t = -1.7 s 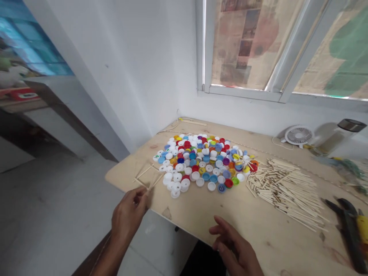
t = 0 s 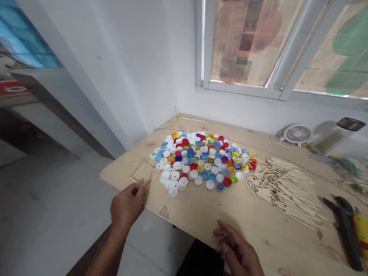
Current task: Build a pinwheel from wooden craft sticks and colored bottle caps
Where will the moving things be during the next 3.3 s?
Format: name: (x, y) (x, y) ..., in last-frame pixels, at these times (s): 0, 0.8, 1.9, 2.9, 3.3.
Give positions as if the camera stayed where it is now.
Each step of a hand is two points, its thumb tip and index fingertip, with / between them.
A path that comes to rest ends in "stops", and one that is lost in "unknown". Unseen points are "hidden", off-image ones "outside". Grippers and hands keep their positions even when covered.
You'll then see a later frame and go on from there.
white bottle cap: (173, 192) (173, 192) (173, 192) (173, 192) (185, 191)
left hand: (143, 187)/(144, 191) (142, 189)/(145, 190) (137, 189)/(137, 191) (169, 189)/(168, 184) (183, 193)/(186, 187)

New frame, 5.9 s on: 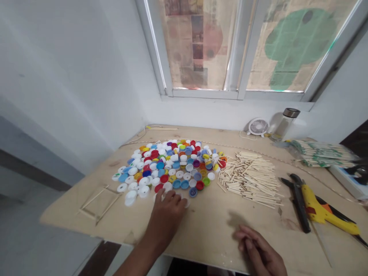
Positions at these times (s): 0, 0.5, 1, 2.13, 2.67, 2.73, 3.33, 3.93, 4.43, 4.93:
white bottle cap: hidden (163, 204) (183, 201) stops
white bottle cap: (186, 202) (200, 207) (184, 176) (175, 196) stops
left hand: (182, 206)/(187, 209) (196, 210)/(200, 214) (177, 177)/(181, 179) (170, 222)/(171, 205) (165, 224)/(166, 211) (166, 225)/(167, 213) (184, 219)/(190, 211) (180, 224)/(186, 216) stops

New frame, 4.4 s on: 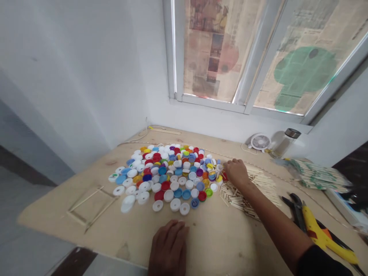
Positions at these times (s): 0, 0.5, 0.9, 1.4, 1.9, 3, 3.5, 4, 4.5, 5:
wooden stick frame: (92, 207) (92, 207) (92, 207) (92, 207) (92, 207) (92, 207) (95, 209) (93, 212) (93, 213) (90, 217)
bottle cap pinwheel: (214, 169) (215, 169) (217, 190) (202, 222) (189, 247) (111, 189) (81, 184) (83, 191) (85, 194) (86, 198)
left hand: (179, 240)/(188, 230) (179, 240)/(186, 230) (177, 237)/(183, 225) (182, 222)/(183, 209) (164, 241)/(163, 243) (48, 210)/(55, 203) (58, 202)/(67, 196) (56, 198)/(67, 192) (64, 198)/(70, 189) (64, 198)/(72, 189)
right hand: (222, 170)/(222, 163) (231, 169)/(228, 174) (226, 195)/(221, 204) (211, 226)/(206, 240) (199, 250)/(198, 261) (117, 197)/(118, 204) (91, 186)/(91, 191) (94, 193)/(94, 199) (93, 196)/(96, 200) (90, 201)/(89, 206)

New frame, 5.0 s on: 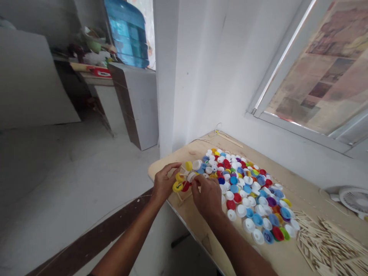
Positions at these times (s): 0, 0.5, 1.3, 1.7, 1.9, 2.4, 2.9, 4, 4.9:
left hand: (180, 170)/(181, 165) (180, 170)/(181, 165) (180, 170)/(181, 165) (170, 198)/(169, 194) (186, 203)/(187, 197) (187, 198)/(189, 194) (187, 196)/(188, 194) (186, 199)/(187, 194) (172, 176)/(174, 170)
right hand: (195, 182)/(193, 185) (195, 184)/(192, 186) (194, 185)/(191, 189) (193, 185)/(190, 187) (193, 185)/(190, 187) (194, 184)/(190, 186) (193, 184)/(190, 185) (193, 189)/(191, 183) (193, 186)/(191, 182)

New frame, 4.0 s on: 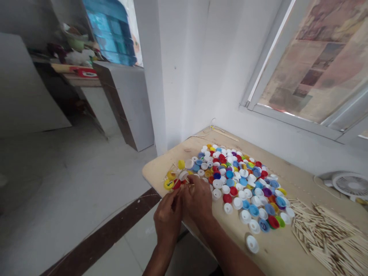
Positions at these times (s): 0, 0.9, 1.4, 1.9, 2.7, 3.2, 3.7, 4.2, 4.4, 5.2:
left hand: (181, 197)/(182, 192) (166, 175)/(168, 169) (167, 171)/(170, 167) (168, 169)/(166, 159) (170, 166)/(170, 160) (170, 166)/(169, 158) (171, 167)/(173, 159) (171, 166)/(174, 164) (171, 166)/(175, 164) (171, 166)/(175, 161)
right hand: (188, 186)/(186, 181) (188, 183)/(185, 180) (185, 181)/(183, 177) stops

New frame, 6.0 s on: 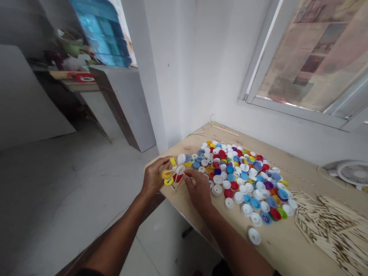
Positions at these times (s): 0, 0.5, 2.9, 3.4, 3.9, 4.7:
wooden stick frame: (177, 184) (174, 182) (190, 182) stops
left hand: (170, 164)/(173, 159) (167, 161)/(170, 157) (259, 249)/(266, 239) (261, 232)/(265, 227) (246, 217)/(250, 219) (261, 223)/(262, 225)

